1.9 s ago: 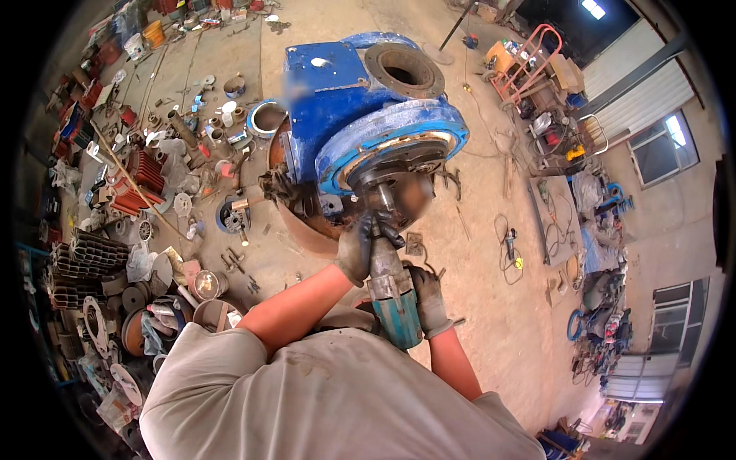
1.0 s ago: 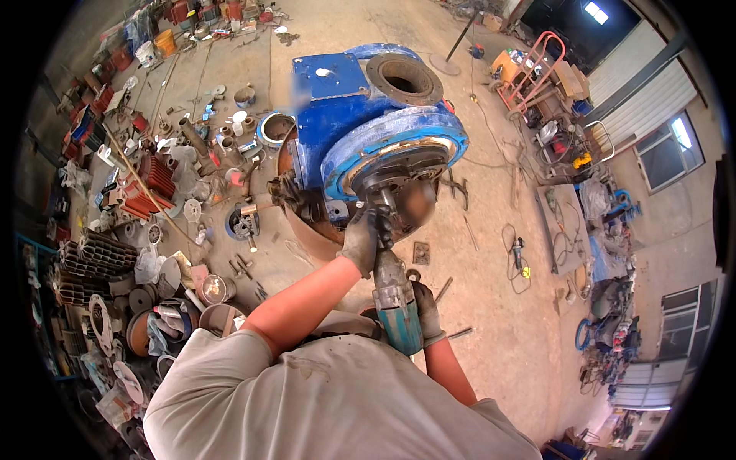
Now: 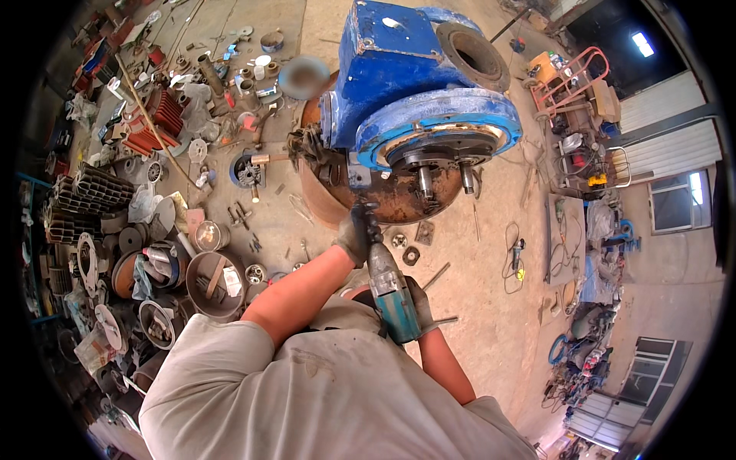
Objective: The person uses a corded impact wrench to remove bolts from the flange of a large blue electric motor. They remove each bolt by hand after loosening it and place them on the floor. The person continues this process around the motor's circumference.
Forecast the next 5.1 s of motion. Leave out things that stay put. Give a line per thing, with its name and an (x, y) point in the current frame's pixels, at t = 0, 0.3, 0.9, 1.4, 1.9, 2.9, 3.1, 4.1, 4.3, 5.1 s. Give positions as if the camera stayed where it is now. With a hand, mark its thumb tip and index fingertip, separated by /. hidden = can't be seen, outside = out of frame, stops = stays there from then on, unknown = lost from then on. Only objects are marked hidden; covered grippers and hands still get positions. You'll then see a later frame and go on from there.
teal and grey corded impact wrench: (391, 290) (388, 290) (414, 301) (414, 287) (420, 289) (413, 281) (411, 281) (413, 287) (415, 300) (402, 290)
left hand: (365, 202)/(374, 205) (363, 199)/(371, 206) (393, 205)/(416, 223) (418, 188)/(435, 205) (415, 183)/(432, 200) (419, 179)/(430, 196) (417, 174)/(428, 190) (414, 170)/(423, 180) (408, 191)/(419, 197) (368, 195)/(375, 195)
right hand: (409, 280)/(394, 276) (404, 282)/(391, 277) (433, 288)/(409, 282) (435, 273)/(407, 264) (433, 295)/(443, 271) (433, 269)/(410, 261) (428, 262)/(404, 256) (422, 275)/(413, 266) (433, 282)/(413, 277) (388, 296)/(384, 286)

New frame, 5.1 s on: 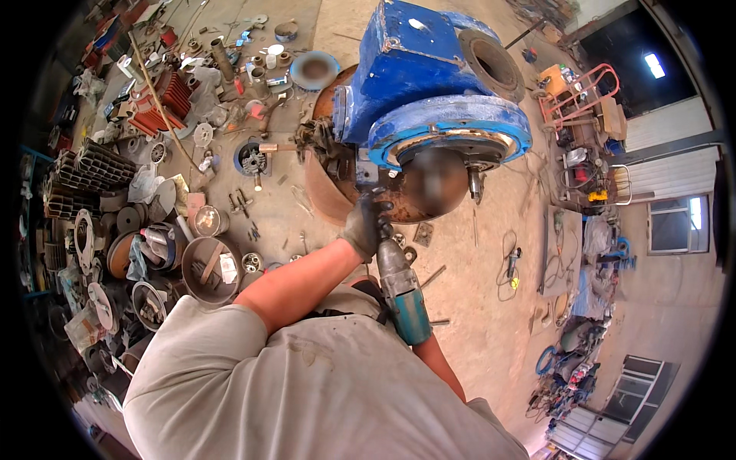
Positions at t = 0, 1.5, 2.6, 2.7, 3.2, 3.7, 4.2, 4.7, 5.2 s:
teal and grey corded impact wrench: (401, 289) (398, 273) (404, 298) (403, 298) (402, 305) (401, 304) (404, 290) (438, 292) (434, 270)
left hand: (374, 192)/(381, 192) (377, 182)/(391, 192) (376, 222)/(393, 241) (374, 220)/(392, 240) (382, 227)/(402, 240) (371, 223)/(388, 243) (362, 214)/(378, 232) (445, 202)/(447, 223) (441, 187)/(445, 205)
right hand: (387, 294)/(383, 283) (408, 270)/(399, 258) (363, 202)/(359, 213) (362, 202)/(358, 213) (370, 205)/(364, 215) (380, 196)/(378, 197) (413, 296)/(418, 272) (441, 294)/(432, 275) (414, 283)/(429, 253)

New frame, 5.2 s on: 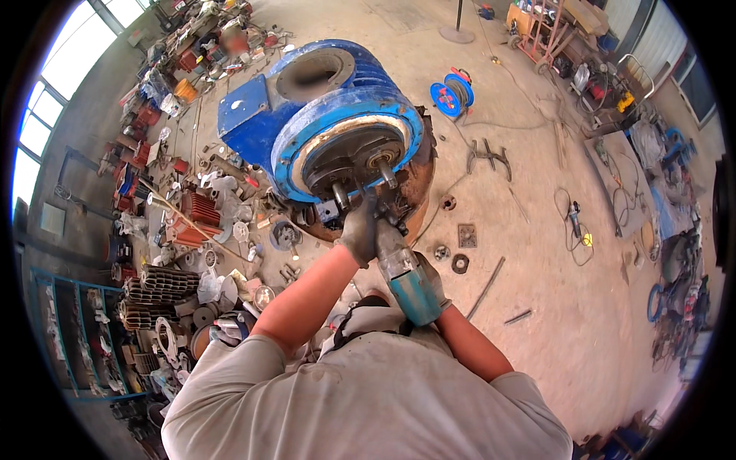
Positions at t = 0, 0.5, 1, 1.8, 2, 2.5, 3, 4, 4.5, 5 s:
teal and grey corded impact wrench: (404, 270) (403, 275) (403, 271) (402, 275) (402, 275) (409, 290) (397, 292) (394, 289) (421, 300) (405, 277)
left hand: (371, 192)/(380, 206) (371, 195)/(381, 211) (373, 190)/(382, 205) (374, 191)/(381, 206) (373, 192)/(380, 208) (376, 216)/(383, 230) (359, 233)/(367, 242) (352, 232)/(358, 227) (395, 225)/(408, 230) (373, 192)/(387, 196)
right hand: (390, 289)/(401, 256) (405, 283)/(410, 253) (396, 284)/(402, 253) (404, 281)/(406, 252) (404, 282)/(406, 253) (411, 297)/(412, 275) (396, 301)/(395, 288) (403, 287)/(395, 284) (421, 298)/(415, 288) (421, 269)/(406, 260)

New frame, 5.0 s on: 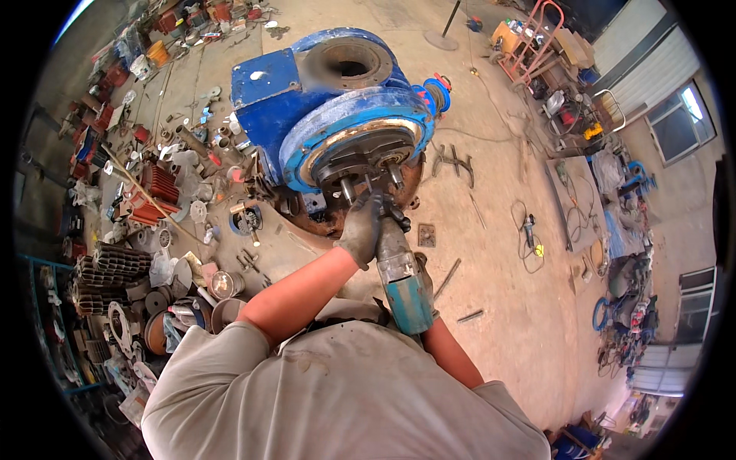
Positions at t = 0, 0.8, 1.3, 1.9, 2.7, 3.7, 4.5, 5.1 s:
teal and grey corded impact wrench: (400, 276) (405, 271) (407, 275) (406, 280) (391, 298) (376, 290) (379, 295) (385, 286)
left hand: (379, 191)/(391, 198) (370, 190)/(389, 198) (379, 189)/(391, 197) (380, 189)/(387, 189) (347, 231)/(354, 228) (324, 223)/(334, 225) (337, 214)/(354, 216) (359, 200)/(372, 201)
right hand: (412, 268)/(397, 259) (433, 266)/(425, 249) (398, 281)/(402, 256) (418, 272)/(413, 258) (402, 286)/(393, 281) (390, 273)/(377, 278) (397, 270)/(376, 273) (403, 268)/(384, 265)

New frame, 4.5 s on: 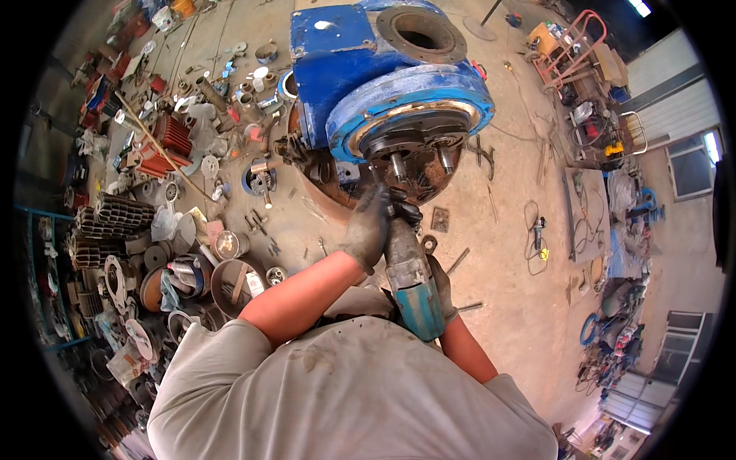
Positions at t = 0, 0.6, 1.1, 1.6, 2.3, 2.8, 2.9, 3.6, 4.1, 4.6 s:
teal and grey corded impact wrench: (411, 279) (415, 270) (419, 271) (415, 268) (416, 279) (421, 293) (417, 295) (411, 295) (430, 290) (458, 304)
left hand: (382, 189)/(398, 194) (405, 179)/(417, 181) (405, 173)/(422, 183) (404, 171)/(421, 186) (404, 188)/(422, 197) (389, 183)/(410, 189) (377, 190)/(395, 193) (384, 220)/(397, 222) (419, 216)/(424, 213) (306, 157)/(298, 133)
right hand: (430, 257)/(407, 256) (434, 254)/(415, 248) (418, 275)/(430, 245) (411, 277)/(424, 243) (419, 284)/(429, 256) (430, 288)/(433, 270) (424, 291)/(426, 273) (417, 303)/(422, 278) (442, 299)/(448, 280) (464, 308)/(478, 297)

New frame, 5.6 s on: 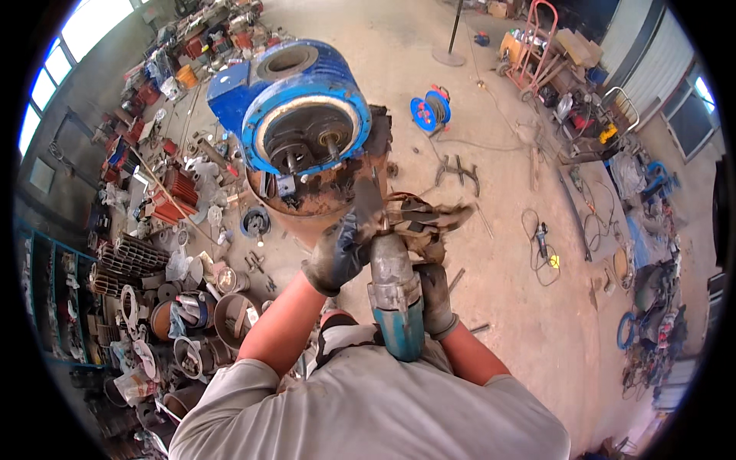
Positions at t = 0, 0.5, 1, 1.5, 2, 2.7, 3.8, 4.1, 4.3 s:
teal and grey corded impact wrench: (394, 293) (419, 302) (409, 307) (409, 303) (405, 308) (417, 308) (412, 322) (404, 323) (407, 326)
dirty brown camouflage rag: (414, 221) (447, 237) (441, 249) (443, 195) (439, 236) (454, 221) (429, 236) (429, 251) (429, 257)
left hand: (376, 240)/(373, 208) (438, 217)/(453, 211) (419, 216)/(438, 224) (436, 233)/(439, 230) (422, 265)/(439, 254) (454, 256)/(459, 246) (441, 271)/(451, 261) (421, 266)/(425, 256) (424, 260)/(428, 255)
right hand: (403, 295)/(410, 271) (421, 299)/(431, 276) (463, 258)/(453, 243) (450, 179)/(441, 178) (417, 197)/(426, 204) (467, 225)/(448, 193) (449, 239)/(432, 217) (443, 242)/(430, 233) (447, 254)/(443, 237)

